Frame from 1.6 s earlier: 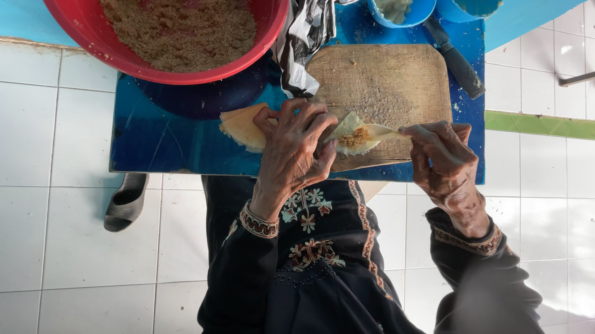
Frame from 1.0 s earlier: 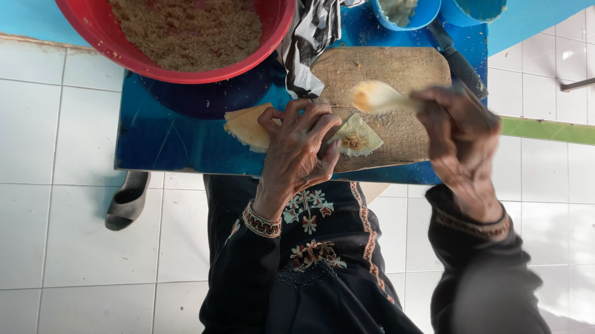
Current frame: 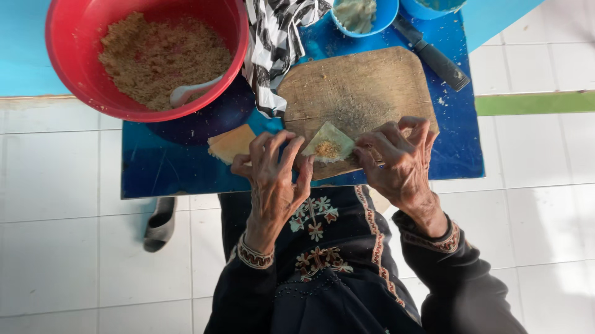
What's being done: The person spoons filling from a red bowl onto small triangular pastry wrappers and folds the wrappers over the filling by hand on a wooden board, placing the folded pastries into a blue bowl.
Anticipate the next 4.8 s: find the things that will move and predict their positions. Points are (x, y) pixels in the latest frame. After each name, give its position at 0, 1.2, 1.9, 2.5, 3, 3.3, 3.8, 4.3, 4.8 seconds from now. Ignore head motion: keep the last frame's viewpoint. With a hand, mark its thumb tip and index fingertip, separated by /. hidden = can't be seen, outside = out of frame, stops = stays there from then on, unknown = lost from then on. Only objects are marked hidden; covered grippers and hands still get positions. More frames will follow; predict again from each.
left hand: (310, 157)/(302, 141) (315, 162)/(306, 146) (312, 170)/(316, 153) (315, 167)/(320, 152) (314, 164)/(316, 150) (313, 158)/(314, 147) (318, 159)/(320, 149) (318, 153)/(320, 142) (313, 155)/(318, 140)
right hand: (358, 152)/(362, 142) (339, 162)/(340, 148) (344, 171)/(330, 155) (332, 181)/(332, 152) (340, 162)/(327, 145) (339, 163)/(326, 147) (335, 154)/(326, 141) (328, 155)/(325, 144) (329, 157)/(329, 140)

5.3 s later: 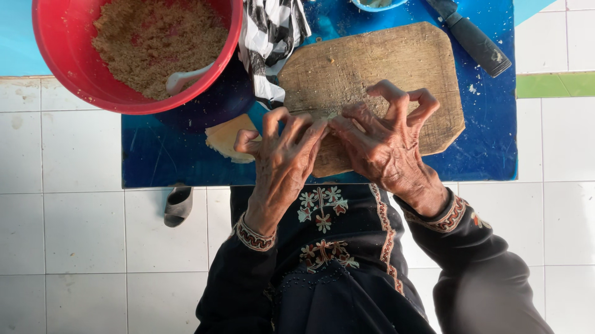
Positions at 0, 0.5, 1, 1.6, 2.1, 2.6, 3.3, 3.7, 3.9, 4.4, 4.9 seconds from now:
triangular pastry wrapper: (330, 119) (321, 119) (325, 102) (298, 134) (248, 93) stops
triangular pastry wrapper: hidden hidden hidden hidden (229, 135) (233, 136) (326, 131) (337, 137) (332, 138) stops
left hand: (322, 138)/(323, 119) (307, 135)/(307, 108) (273, 161)/(262, 143) (228, 151)/(199, 128) (220, 146)/(196, 117) (232, 144)/(194, 116) (246, 155)/(229, 134) (329, 165)/(322, 138) (325, 164)/(311, 127) (330, 172)/(311, 124) (332, 170)/(310, 121)
right hand: (335, 134)/(334, 118) (333, 138)/(333, 110) (318, 121)/(326, 74) (303, 143)/(299, 120) (246, 158)/(242, 144) (250, 132)/(248, 125) (342, 157)/(333, 142) (368, 154)/(362, 121) (387, 28)/outside (391, 19)/(398, 9) (380, 25)/(387, 8)

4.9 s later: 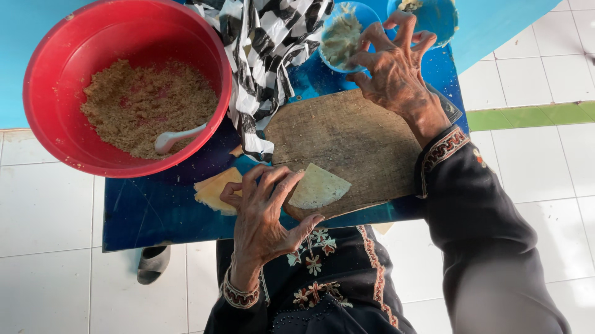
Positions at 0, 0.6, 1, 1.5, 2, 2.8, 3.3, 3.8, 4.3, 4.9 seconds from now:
left hand: (323, 218)/(299, 174) (325, 219)/(300, 171) (325, 220)/(299, 172) (326, 219)/(300, 170) (326, 217)/(300, 171) (327, 220)/(301, 173) (326, 219)/(301, 172) (314, 211)/(300, 173) (313, 204)/(299, 187) (309, 199)/(299, 186)
right hand: (351, 85)/(356, 72) (352, 84)/(355, 72) (352, 79)/(356, 70) (345, 88)/(346, 68) (344, 80)/(342, 69) (350, 84)/(354, 72) (350, 91)/(363, 78) (353, 125)/(359, 105) (338, 194)/(314, 165) (348, 182)/(322, 171)

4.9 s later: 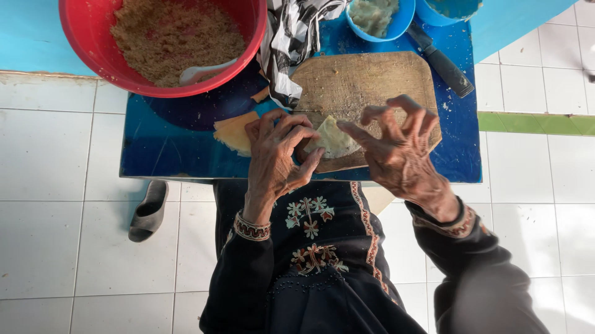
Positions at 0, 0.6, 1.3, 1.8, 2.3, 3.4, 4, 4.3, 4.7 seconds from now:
white plastic spoon: (203, 71) (203, 71) (203, 71) (203, 71) (203, 71) (203, 71) (203, 71) (193, 68) (207, 33)
triangular pastry wrapper: (332, 139) (327, 140) (330, 138) (330, 138) (328, 138) (335, 139) (334, 135) (317, 140) (319, 137)
right hand: (360, 140)/(338, 126) (340, 140)/(323, 125) (342, 151)/(333, 135) (360, 165)/(331, 145) (354, 153)/(338, 137) (392, 59)/(381, 43) (306, 67)/(294, 38) (218, 65)/(223, 49) (234, 31)/(224, 12)

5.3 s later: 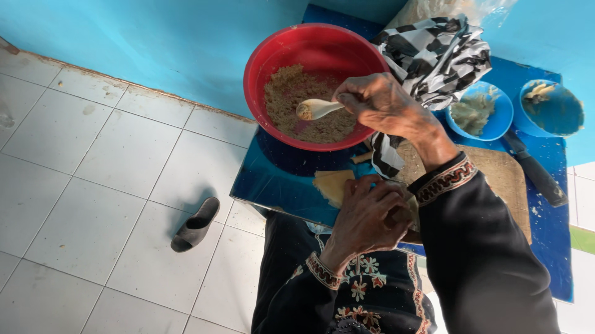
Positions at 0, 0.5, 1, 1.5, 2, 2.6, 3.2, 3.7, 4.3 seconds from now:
white plastic spoon: (322, 109) (427, 181) (436, 215) (435, 218) (452, 211) (368, 127) stops
triangular pastry wrapper: (410, 208) (422, 217) (417, 218) (418, 217) (423, 217) (422, 216) (414, 217) stops
left hand: (409, 226)/(402, 208) (405, 228)/(404, 201) (398, 225)/(399, 199) (398, 225)/(400, 199) (404, 225)/(406, 197) (404, 223)/(403, 195) (398, 226)/(394, 216) (390, 226)/(383, 217) (386, 222)/(382, 213)
right hand: (341, 102)/(336, 105) (456, 181)/(448, 180) (464, 223)/(461, 211) (476, 232)/(467, 218) (488, 217)/(485, 215) (409, 159)/(406, 136) (436, 233)/(445, 227) (430, 234)/(436, 220) (423, 231)/(430, 215)

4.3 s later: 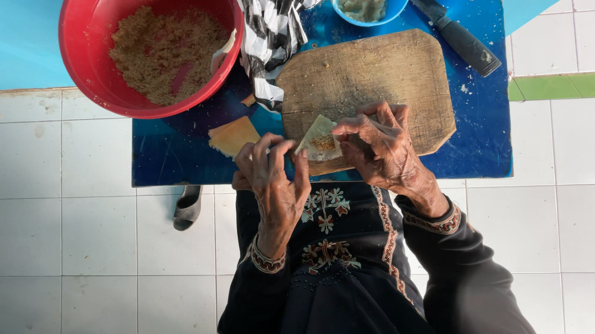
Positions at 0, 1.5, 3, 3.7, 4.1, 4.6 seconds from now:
triangular pastry wrapper: (321, 140) (325, 132) (323, 128) (321, 126) stops
left hand: (303, 153)/(292, 147) (320, 158)/(321, 144) (320, 150)/(319, 135) (325, 146)/(322, 137) (319, 141)/(318, 128) (316, 140)/(317, 124)
right hand: (341, 150)/(335, 133) (343, 156)/(331, 143) (334, 155)/(331, 130) (331, 139)/(331, 129) (331, 141)/(333, 124) (335, 133)/(329, 121)

